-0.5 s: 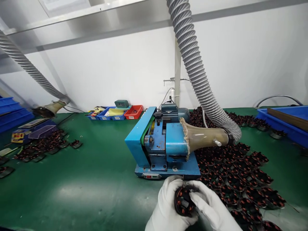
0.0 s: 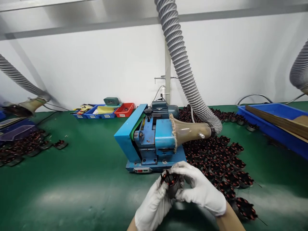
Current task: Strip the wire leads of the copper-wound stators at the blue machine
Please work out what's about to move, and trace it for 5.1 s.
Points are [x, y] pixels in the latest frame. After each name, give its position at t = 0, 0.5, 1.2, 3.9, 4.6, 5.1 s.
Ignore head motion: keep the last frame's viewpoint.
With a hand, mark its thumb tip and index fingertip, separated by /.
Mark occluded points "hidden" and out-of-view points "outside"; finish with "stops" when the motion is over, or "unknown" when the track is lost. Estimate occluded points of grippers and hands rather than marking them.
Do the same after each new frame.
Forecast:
copper-wound black stator: [172, 183] [179, 203] [169, 168] [175, 202] [169, 170] [167, 160]
left hand: [166, 185]/[171, 173] [189, 223]/[180, 183] [168, 170]/[165, 160] [182, 215]/[177, 183] [168, 170]/[164, 160] [170, 163]/[166, 155]
right hand: [178, 194]/[173, 175] [197, 174]/[189, 168] [161, 172]/[164, 160] [187, 168]/[183, 163] [163, 168]/[166, 158] [164, 157]/[165, 153]

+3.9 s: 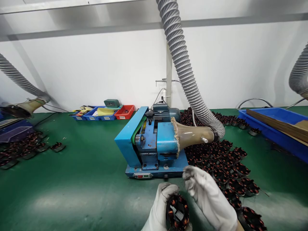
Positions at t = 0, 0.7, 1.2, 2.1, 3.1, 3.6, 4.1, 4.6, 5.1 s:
copper-wound black stator: [178, 212] [170, 175] [169, 166] [168, 167] hidden hidden [47, 160] stops
copper-wound black stator: hidden hidden hidden hidden [225, 210] [221, 214] [183, 216] [177, 183] [170, 162]
left hand: [187, 227]/[180, 191] [169, 176]/[165, 165] [171, 168]/[167, 160] [170, 170]/[167, 161] unknown
right hand: [191, 176]/[186, 169] [165, 173]/[167, 163] [166, 162]/[166, 157] [165, 165]/[165, 160] [216, 195]/[209, 190] [219, 223]/[218, 218] [192, 207]/[190, 205] [170, 189]/[175, 171] [163, 160]/[165, 158]

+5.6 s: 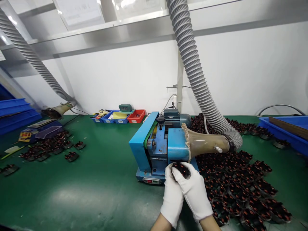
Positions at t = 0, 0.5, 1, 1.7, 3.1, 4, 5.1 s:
copper-wound black stator: [180, 171] [183, 199] [176, 199] [192, 212] [181, 173] [183, 177] [188, 212]
left hand: [176, 171]/[175, 165] [186, 211]/[179, 182] [182, 208]/[180, 188] [182, 200]/[194, 202] unknown
right hand: [174, 167]/[176, 165] [190, 199]/[185, 186] [203, 222]/[196, 194] [201, 186]/[201, 194] [175, 174]/[176, 166] [175, 179]/[177, 171] [208, 182]/[203, 188]

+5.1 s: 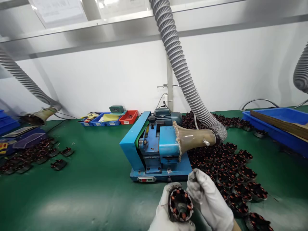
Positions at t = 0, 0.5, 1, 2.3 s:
copper-wound black stator: [180, 205] [180, 204] [173, 169] [171, 169]
left hand: [190, 222]/[179, 186] [186, 215]/[182, 186] [174, 171]/[170, 164] [172, 173]/[169, 162]
right hand: [196, 174]/[192, 181] [203, 167]/[200, 164] [169, 168]/[172, 160] [167, 167]/[169, 161]

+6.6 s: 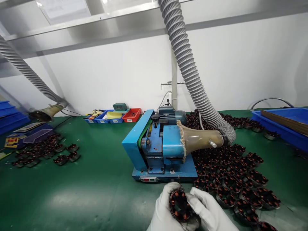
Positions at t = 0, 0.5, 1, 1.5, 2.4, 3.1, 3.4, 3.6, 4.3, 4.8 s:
copper-wound black stator: [181, 205] [182, 202] [189, 205] [181, 188] [177, 203] [178, 205] [180, 207] [183, 210] [181, 204] [174, 172]
right hand: [189, 194]/[193, 208] [186, 191]/[187, 190] [186, 180]/[186, 179] [177, 189]/[179, 173] [194, 219]/[187, 186] [185, 210]/[193, 214] [215, 192]/[212, 203] [188, 202]/[185, 192] [207, 168]/[203, 167] [172, 168]/[172, 163]

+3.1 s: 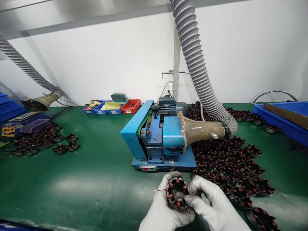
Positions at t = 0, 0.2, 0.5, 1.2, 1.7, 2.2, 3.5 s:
copper-wound black stator: [178, 193] [180, 195] [182, 198] [180, 192] [174, 162] [175, 172] [173, 161]
right hand: [184, 198]/[192, 202] [217, 182]/[212, 192] [188, 191]/[185, 181] [208, 159]/[204, 158] [172, 159]/[172, 153] [172, 167]/[173, 161] [170, 157]/[172, 153]

